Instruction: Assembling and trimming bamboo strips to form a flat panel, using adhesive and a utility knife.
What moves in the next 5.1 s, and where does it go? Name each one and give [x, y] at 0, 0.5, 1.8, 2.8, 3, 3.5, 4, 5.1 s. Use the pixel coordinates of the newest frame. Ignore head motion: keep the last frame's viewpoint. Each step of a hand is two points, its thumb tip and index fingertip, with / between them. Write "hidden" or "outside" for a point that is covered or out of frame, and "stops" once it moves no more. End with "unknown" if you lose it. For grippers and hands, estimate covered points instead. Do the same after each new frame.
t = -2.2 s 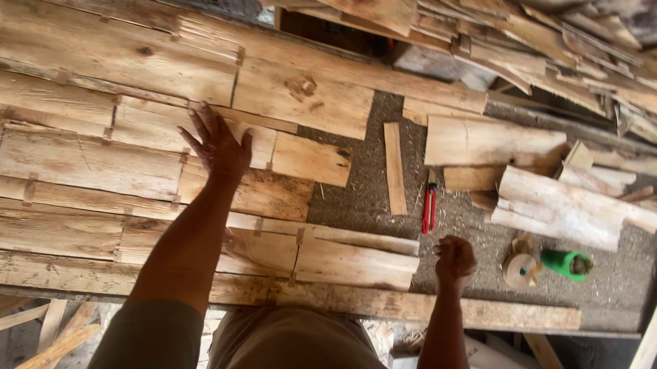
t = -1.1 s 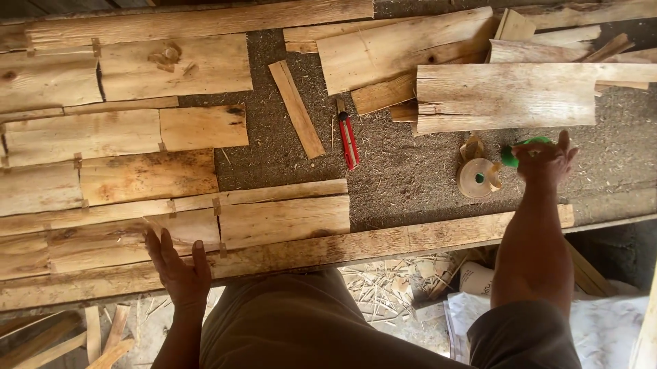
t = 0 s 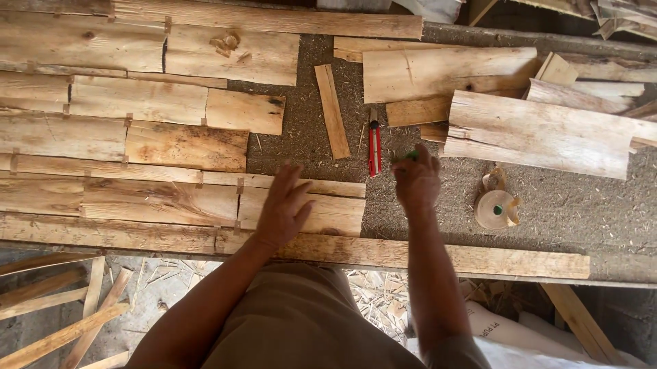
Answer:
small strip of brown paper tape: [288, 189] [364, 189] [389, 190] [412, 170] [412, 171] stops
left hand: [312, 200]/[308, 180] [377, 194]/[369, 185] [387, 188]/[384, 187] [413, 169]/[387, 151] [414, 169]/[388, 158] [407, 164]/[391, 163] [407, 170]/[385, 170] [406, 167]/[404, 157]
right hand: [394, 169]/[392, 170] [387, 172]/[395, 173] [391, 192]/[389, 193] [413, 177]/[411, 183] stops

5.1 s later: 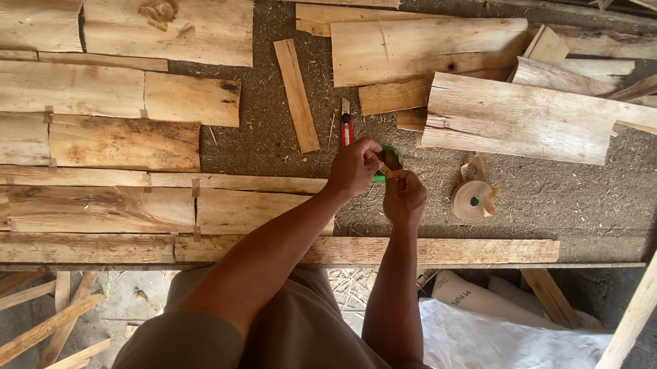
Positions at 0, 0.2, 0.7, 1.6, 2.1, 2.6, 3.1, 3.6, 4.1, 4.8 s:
small strip of brown paper tape: [384, 168] [391, 172] [380, 169] [359, 163] [234, 163] [112, 150] [46, 104] [39, 85] [40, 83] [47, 83]
left hand: [381, 162]/[379, 151] [378, 160]/[381, 151] [380, 160]/[379, 154] [351, 159]/[347, 145] [232, 163]/[223, 151] [111, 150]/[103, 145] [50, 129]/[41, 122] [42, 108]/[3, 84] [36, 105]/[7, 82] [31, 102]/[14, 82]
right hand: [390, 173]/[390, 178] [393, 172]/[401, 172] [388, 168]/[400, 166] [379, 164]/[392, 155] [239, 158]/[241, 151] [115, 148]/[122, 147] [50, 97]/[58, 98] [39, 80]/[43, 76] [44, 77]/[43, 69] [49, 76]/[51, 71]

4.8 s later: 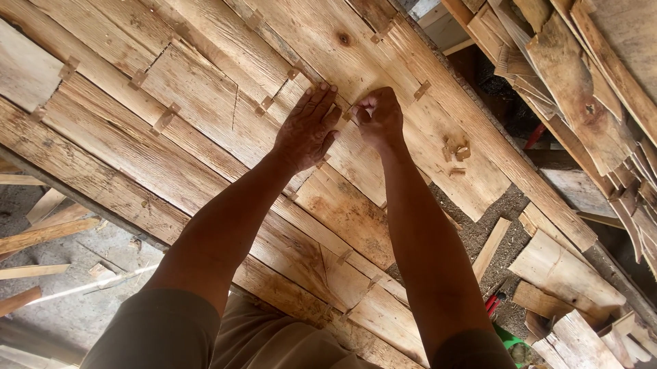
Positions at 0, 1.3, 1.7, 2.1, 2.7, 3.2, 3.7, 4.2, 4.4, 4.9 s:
right hand: [354, 109]/[361, 109] [350, 104]/[366, 107] [351, 104]/[368, 107] [352, 105]/[368, 107] [346, 115]/[363, 106] [353, 103]/[370, 107] [355, 105]/[366, 105] [359, 104]/[368, 104] [357, 100]/[368, 105] [343, 133]/[361, 107]

